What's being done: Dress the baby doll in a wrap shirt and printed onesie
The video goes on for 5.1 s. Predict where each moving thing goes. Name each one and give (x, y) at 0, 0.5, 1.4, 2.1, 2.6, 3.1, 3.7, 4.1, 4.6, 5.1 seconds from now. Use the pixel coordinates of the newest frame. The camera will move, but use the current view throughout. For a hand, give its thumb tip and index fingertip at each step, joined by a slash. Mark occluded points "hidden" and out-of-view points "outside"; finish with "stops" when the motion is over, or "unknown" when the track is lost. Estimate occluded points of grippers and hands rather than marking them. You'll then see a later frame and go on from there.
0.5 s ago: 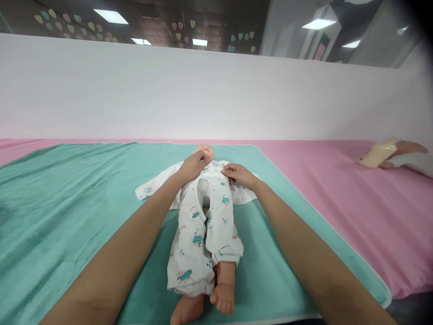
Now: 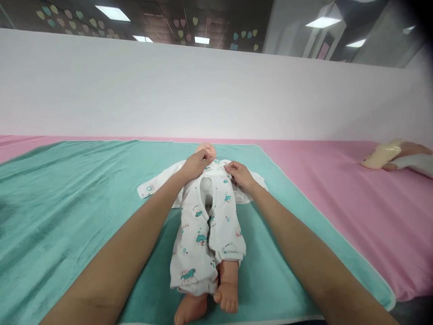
white printed open-crotch baby pants: (208, 220) (207, 220) (206, 220) (206, 222) (207, 219) (204, 223) (201, 227) (200, 228) (201, 223) (202, 224)
left hand: (212, 158)/(209, 162) (207, 156)/(205, 160) (201, 156)/(200, 161) (187, 205)/(192, 199) (195, 220)/(207, 213) (193, 217)/(204, 212) (193, 216)/(205, 213) (193, 216)/(204, 213) (193, 216)/(204, 213) (189, 212)/(200, 207)
right hand: (225, 166)/(229, 172) (225, 165)/(227, 168) (228, 174)/(227, 172) (209, 208)/(206, 208) (234, 262)/(236, 260) outside (233, 318)/outside outside (196, 310)/(195, 302) (197, 315)/(191, 313)

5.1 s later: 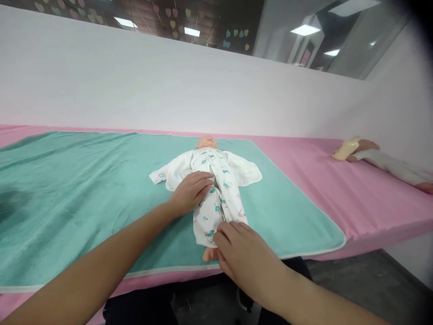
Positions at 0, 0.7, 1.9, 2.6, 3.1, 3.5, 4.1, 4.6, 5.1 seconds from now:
left hand: (208, 187)/(215, 184) (196, 175)/(201, 169) (197, 175)/(201, 170) (197, 175)/(201, 170) (177, 166)/(178, 160) (176, 170)/(173, 161) (169, 167)/(163, 169) (167, 167)/(161, 175) (157, 163)/(157, 168)
right hand: (223, 252)/(218, 251) (236, 258)/(232, 255) (200, 255)/(197, 258) (221, 271)/(206, 266) (228, 222)/(217, 220) (202, 179)/(198, 167) (233, 159)/(228, 157) (253, 161)/(256, 167) (251, 161)/(256, 168)

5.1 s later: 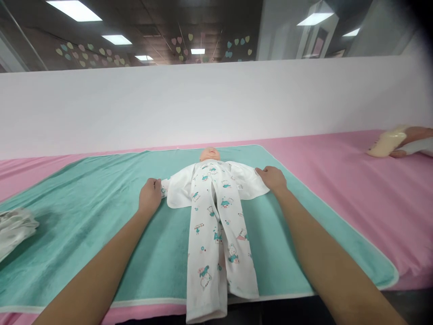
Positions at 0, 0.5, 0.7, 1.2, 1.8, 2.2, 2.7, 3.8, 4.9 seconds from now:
left hand: (159, 181)/(160, 185) (171, 183)/(168, 184) (174, 185)/(172, 182) (173, 183)/(173, 182) (189, 187)/(190, 185) (191, 189)/(193, 187) (207, 168)/(211, 168) (198, 195)/(198, 199) (206, 159)/(206, 163)
right hand: (256, 170)/(263, 177) (234, 165)/(233, 173) (213, 190)/(217, 191) (215, 185)/(216, 183) (217, 180)/(216, 187) (220, 178)/(212, 178) (213, 188)/(211, 171) (223, 178)/(221, 179) (217, 190)/(220, 189)

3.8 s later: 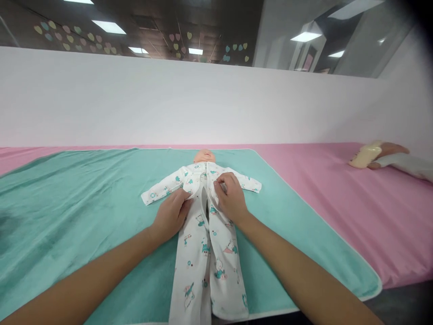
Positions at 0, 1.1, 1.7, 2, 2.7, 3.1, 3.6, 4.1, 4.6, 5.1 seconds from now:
left hand: (190, 201)/(191, 205) (200, 161)/(200, 166) (202, 163)/(202, 169) (200, 166)/(202, 168) (200, 160)/(199, 161) stops
right hand: (218, 183)/(216, 184) (211, 195)/(214, 195) (211, 185)/(213, 191) (203, 167)/(209, 167) (204, 161)/(208, 165) (205, 161)/(206, 164) (206, 161)/(207, 164) (209, 160)/(210, 162) (208, 161)/(205, 164) (207, 163)/(205, 166)

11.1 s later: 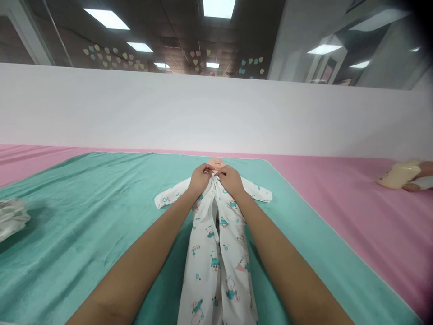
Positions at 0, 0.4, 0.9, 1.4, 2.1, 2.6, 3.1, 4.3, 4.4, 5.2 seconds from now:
left hand: (211, 173)/(214, 171) (210, 173)/(213, 171) (210, 173)/(214, 172) (209, 174)/(214, 173) (210, 173)/(214, 173) (209, 171)/(215, 170) (213, 173)/(219, 169) (211, 176)/(214, 173) (208, 180)/(211, 178) (214, 182)/(214, 184)
right hand: (222, 174)/(215, 177) (222, 174)/(215, 177) (222, 174)/(216, 175) (222, 174)/(216, 175) (222, 174)/(216, 175) (223, 174)/(219, 171) (217, 172)/(219, 177) (216, 183)/(218, 178) (210, 187)/(217, 183) (219, 184)/(219, 189)

